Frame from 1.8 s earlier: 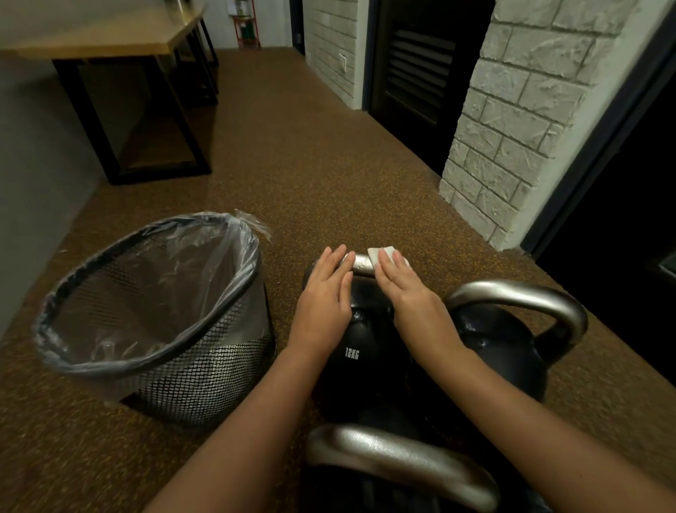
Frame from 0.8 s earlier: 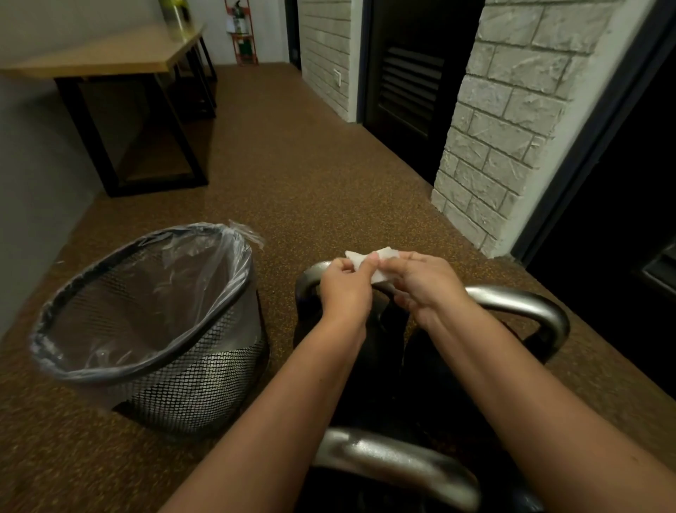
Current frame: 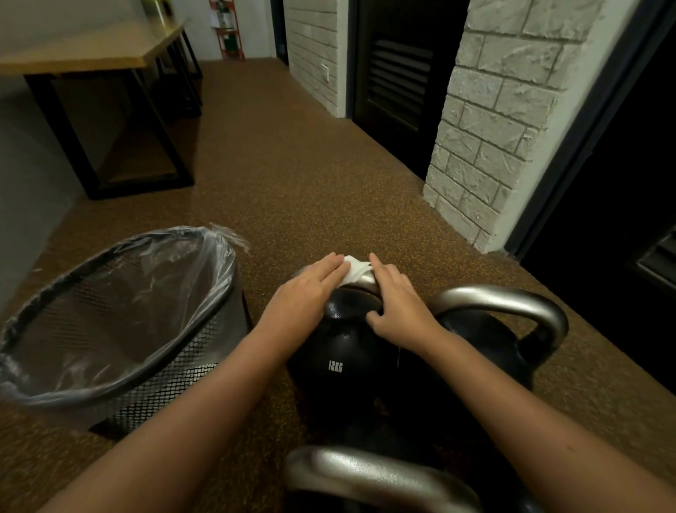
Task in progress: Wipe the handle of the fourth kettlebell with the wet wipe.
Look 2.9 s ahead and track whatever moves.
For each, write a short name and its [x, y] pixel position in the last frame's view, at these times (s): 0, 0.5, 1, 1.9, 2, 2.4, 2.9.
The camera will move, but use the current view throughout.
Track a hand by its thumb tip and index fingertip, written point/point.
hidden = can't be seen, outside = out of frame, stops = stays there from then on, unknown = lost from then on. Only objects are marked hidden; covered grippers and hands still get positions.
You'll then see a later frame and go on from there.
white wet wipe: [355, 270] [357, 265] [360, 265] [341, 263] [347, 263] [351, 278] [347, 266]
left hand: [323, 290]/[346, 254] [328, 276]/[355, 246] [328, 286]/[360, 249] [314, 281]/[343, 246] [312, 294]/[345, 257] [322, 314]/[347, 286] [329, 305]/[349, 275]

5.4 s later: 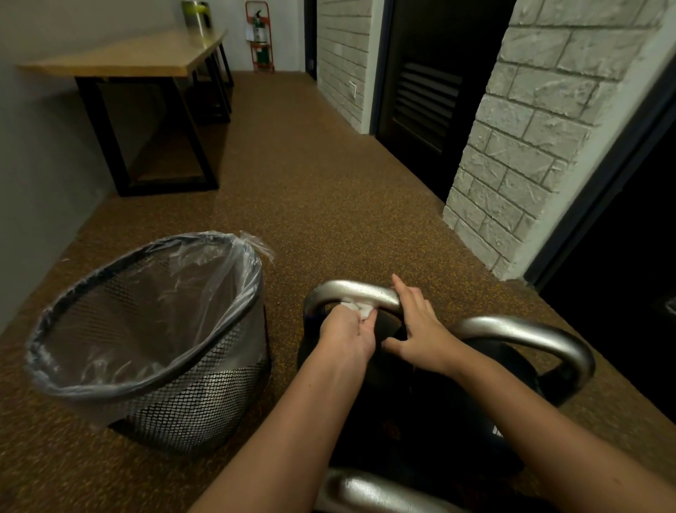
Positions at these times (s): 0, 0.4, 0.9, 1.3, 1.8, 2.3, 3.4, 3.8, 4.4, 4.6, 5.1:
white wet wipe: [358, 309] [333, 289] [357, 277] [366, 280] [367, 280] [369, 282] [320, 282] [308, 295] [306, 303] [320, 296] [324, 293]
left hand: [357, 316]/[351, 316] [331, 296]/[329, 269] [321, 305]/[350, 271] [343, 306]/[371, 273] [334, 303]/[357, 269] [338, 295]/[366, 270] [308, 314]/[319, 279] [307, 320]/[311, 289] [312, 319]/[310, 295] [329, 312]/[323, 289] [339, 310]/[330, 284]

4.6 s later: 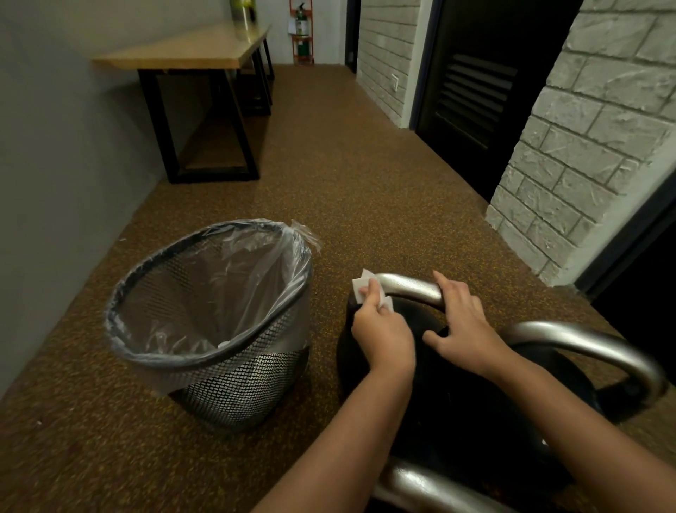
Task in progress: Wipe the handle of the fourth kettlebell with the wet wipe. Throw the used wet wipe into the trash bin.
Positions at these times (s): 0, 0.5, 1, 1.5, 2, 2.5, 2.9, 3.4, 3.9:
white wet wipe: [369, 289] [373, 286] [349, 286] [383, 264] [426, 277] [436, 281] [408, 318] [355, 248] [266, 274]
left hand: [377, 305]/[371, 282] [388, 303]/[379, 277] [359, 305]/[355, 274] [370, 303]/[390, 258] [410, 302]/[433, 277] [400, 312]/[434, 285] [383, 346]/[415, 314] [338, 248]/[341, 244] [229, 247]/[235, 264]
right hand: [419, 331]/[432, 267] [418, 331]/[432, 267] [420, 333]/[432, 267] [426, 335]/[443, 266] [434, 334]/[446, 274] [433, 334]/[447, 274] [437, 335]/[445, 272] [375, 258]/[353, 240] [254, 279]/[265, 267]

